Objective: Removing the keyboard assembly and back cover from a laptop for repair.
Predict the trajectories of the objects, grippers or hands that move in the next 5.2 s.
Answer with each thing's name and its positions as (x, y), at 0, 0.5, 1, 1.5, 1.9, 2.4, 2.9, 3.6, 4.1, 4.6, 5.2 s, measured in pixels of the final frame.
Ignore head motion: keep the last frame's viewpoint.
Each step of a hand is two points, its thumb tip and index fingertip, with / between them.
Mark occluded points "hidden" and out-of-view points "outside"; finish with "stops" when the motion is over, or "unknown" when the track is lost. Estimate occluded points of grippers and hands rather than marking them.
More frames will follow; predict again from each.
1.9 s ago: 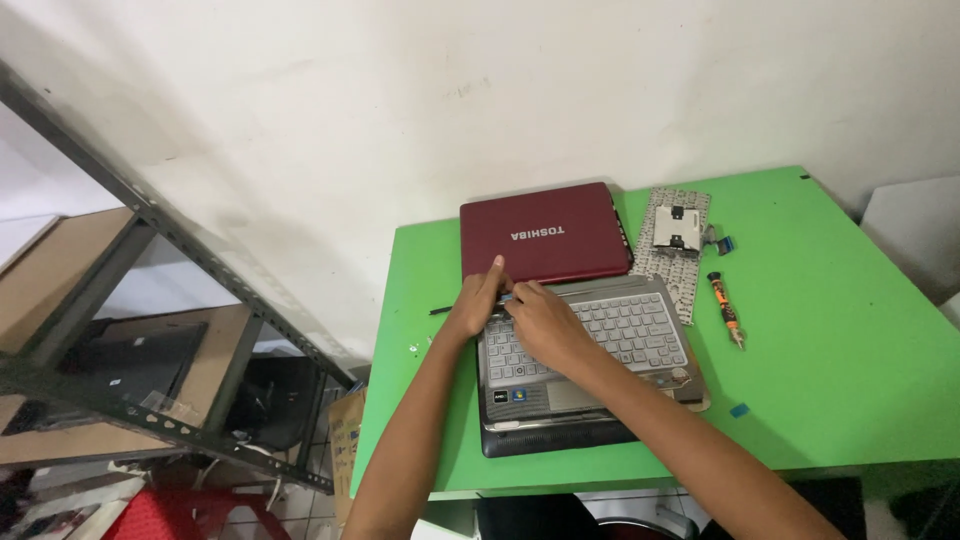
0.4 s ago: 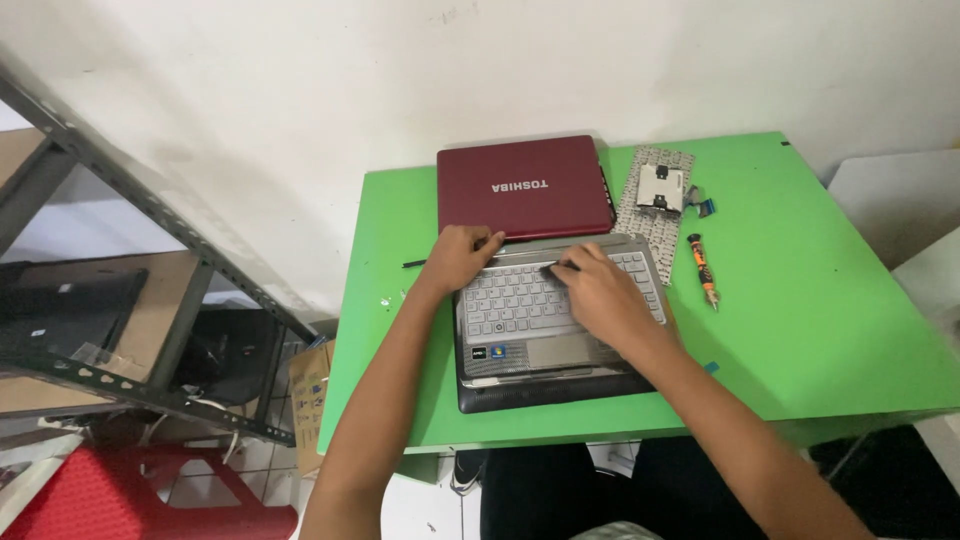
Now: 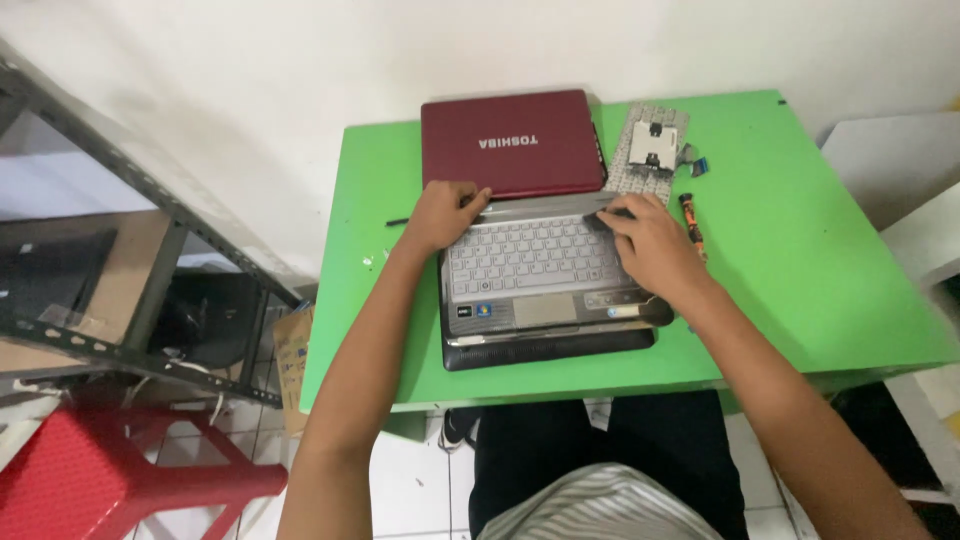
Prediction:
small black hand tool: (598, 222) (595, 220) (607, 223) (634, 209) (635, 249) (615, 247) (512, 243) (492, 247) (461, 266) (446, 273) (460, 282)
left hand: (490, 194)/(473, 212) (486, 194)/(470, 212) (489, 197)/(473, 214) (498, 205)/(480, 214) (502, 219)/(481, 215) (501, 220)/(480, 216) (501, 219)/(481, 214) (497, 211)/(482, 212) stops
right hand: (621, 233)/(602, 220) (618, 233)/(602, 220) (632, 239)/(612, 224) (647, 231)/(628, 213) (659, 272)/(641, 247) (637, 263)/(619, 241) (540, 259)/(518, 243) (518, 256)/(499, 250) (481, 269)/(461, 264) (462, 278)/(447, 276) (484, 290)/(467, 291)

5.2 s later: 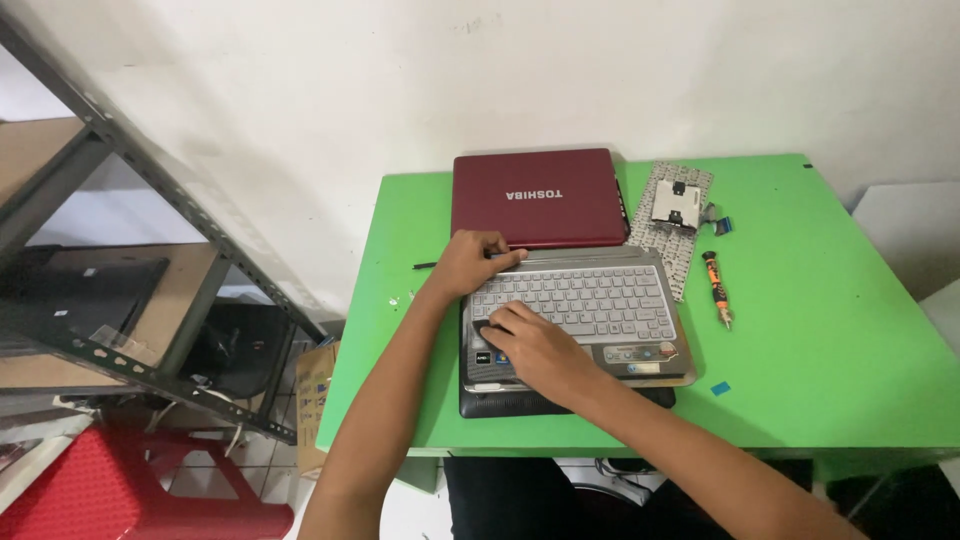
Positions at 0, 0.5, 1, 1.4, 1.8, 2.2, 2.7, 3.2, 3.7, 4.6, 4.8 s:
small black hand tool: (483, 328) (498, 334) (536, 340) (590, 337) (476, 340) (582, 342) (566, 344) (465, 352) (461, 346) (610, 353) (587, 360)
right hand: (505, 338)/(489, 338) (517, 342)/(501, 343) (554, 348)/(539, 350) (606, 350)/(590, 349) (497, 349)/(483, 347) (604, 358)/(586, 349) (585, 367)/(567, 352) (485, 381)/(470, 363) (457, 381)/(460, 356) (623, 385)/(610, 357) (613, 381)/(597, 357)

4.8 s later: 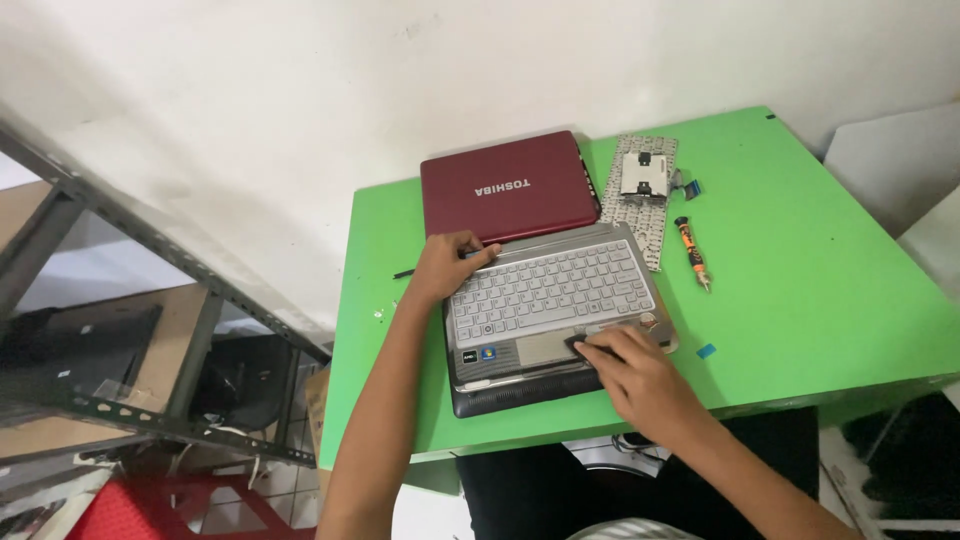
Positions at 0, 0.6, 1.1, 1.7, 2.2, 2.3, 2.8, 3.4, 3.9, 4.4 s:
small black hand tool: (576, 343) (629, 321) (624, 246) (633, 265) (625, 260) (616, 249) (614, 243) (603, 245) stops
right hand: (604, 360)/(584, 339) (650, 345)/(634, 333) (634, 261)/(621, 252) (645, 283)/(634, 274) (638, 276)/(627, 272) (628, 259)/(619, 258) (623, 258)/(617, 255) (608, 252)/(608, 249) (597, 249)/(598, 250) (598, 247)/(598, 247)

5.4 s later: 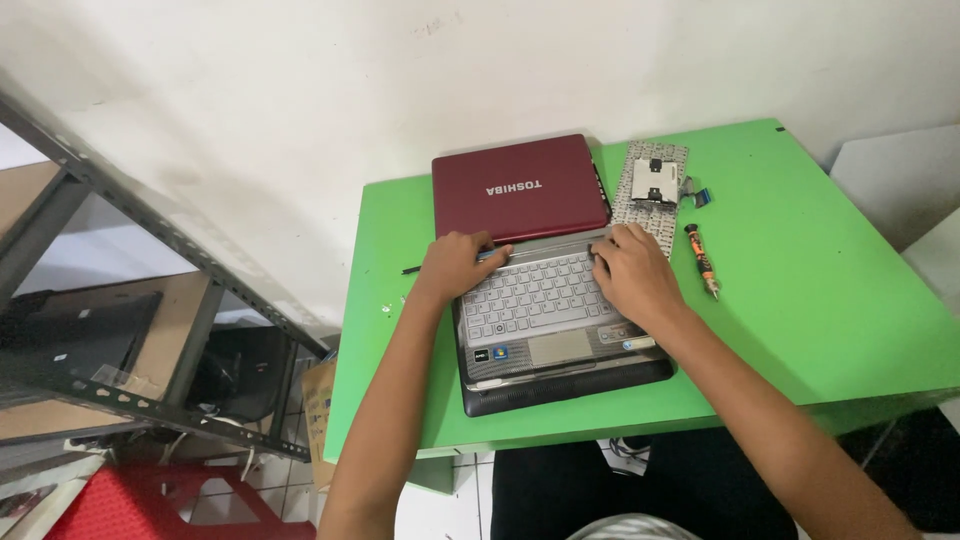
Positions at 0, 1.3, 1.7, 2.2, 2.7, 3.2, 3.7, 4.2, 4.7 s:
small black hand tool: (595, 253) (621, 244) (601, 248) (591, 271) (597, 306) (596, 281) (610, 255) (607, 243) (590, 253)
left hand: (512, 253)/(491, 254) (511, 251)/(492, 253) (511, 252)/(493, 254) (511, 259)/(499, 262) (521, 272)/(506, 287) (511, 252)/(494, 267) (512, 244)/(486, 261) (510, 240)/(490, 250) (513, 250)/(492, 253)
right hand: (603, 258)/(599, 257) (616, 263)/(620, 262) (597, 262)/(597, 268) (578, 270)/(572, 264) (596, 316)/(574, 297) (587, 282)/(574, 261) (597, 254)/(588, 238) (598, 255)/(589, 240) (584, 250)/(573, 249)

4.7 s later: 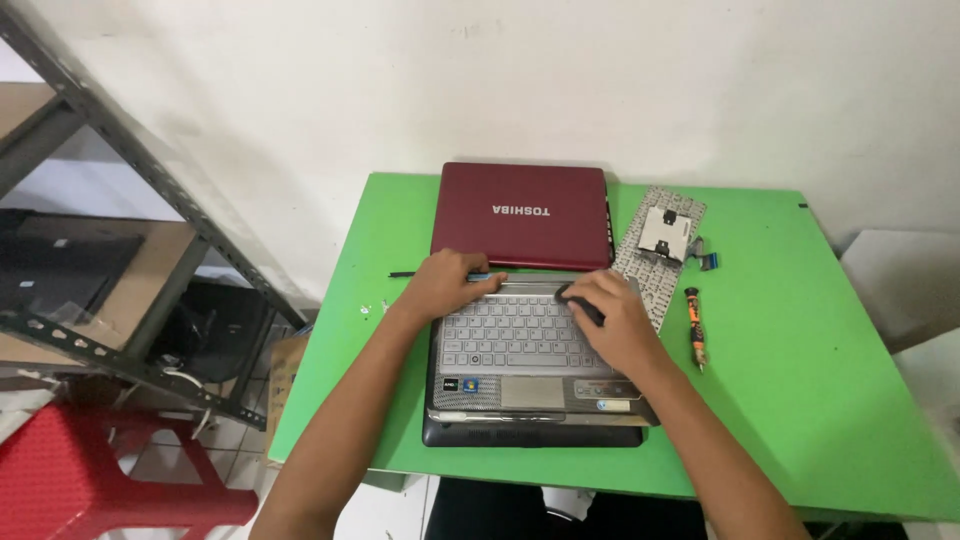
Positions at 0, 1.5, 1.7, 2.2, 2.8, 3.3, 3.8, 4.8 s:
small black hand tool: (581, 305) (558, 294) (554, 298) (544, 300) (541, 297) (537, 286) (539, 284) (488, 308)
left hand: (504, 283)/(483, 279) (503, 280)/(483, 278) (503, 278)/(483, 277) (504, 277)/(484, 279) (505, 279)/(487, 279) (506, 277)/(488, 279) (502, 281)/(487, 280) (491, 258)/(479, 279)
right hand: (575, 300)/(564, 296) (550, 298)/(546, 295) (545, 302)/(541, 299) (538, 301)/(534, 298) (535, 298)/(529, 292) (532, 291)/(528, 286) (531, 284)/(531, 280) (482, 305)/(480, 304)

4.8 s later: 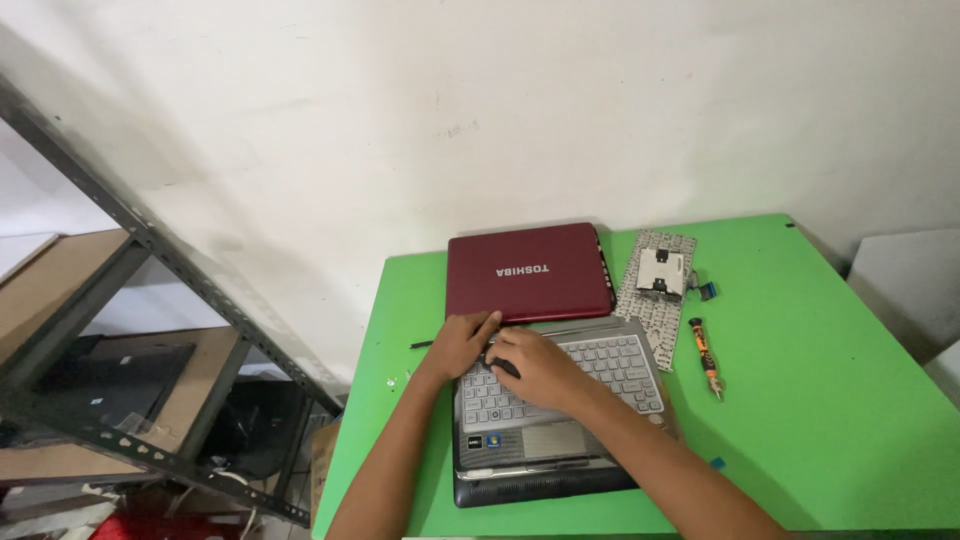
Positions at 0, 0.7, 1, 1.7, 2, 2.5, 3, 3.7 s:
small black hand tool: (502, 364) (487, 360) (505, 348) (479, 375) (475, 376) (510, 370) (497, 371) (501, 369)
left hand: (500, 318)/(494, 339) (494, 306)/(501, 342) (482, 300)/(498, 337) (463, 293)/(499, 333) (468, 294)/(501, 335) (471, 297)/(500, 333) stops
right hand: (497, 362)/(495, 362) (485, 363)/(485, 361) (506, 352)/(503, 348) (469, 373)/(466, 374) (470, 376)/(469, 378) (505, 377)/(503, 378) (492, 372)/(486, 372) (495, 376)/(495, 374)

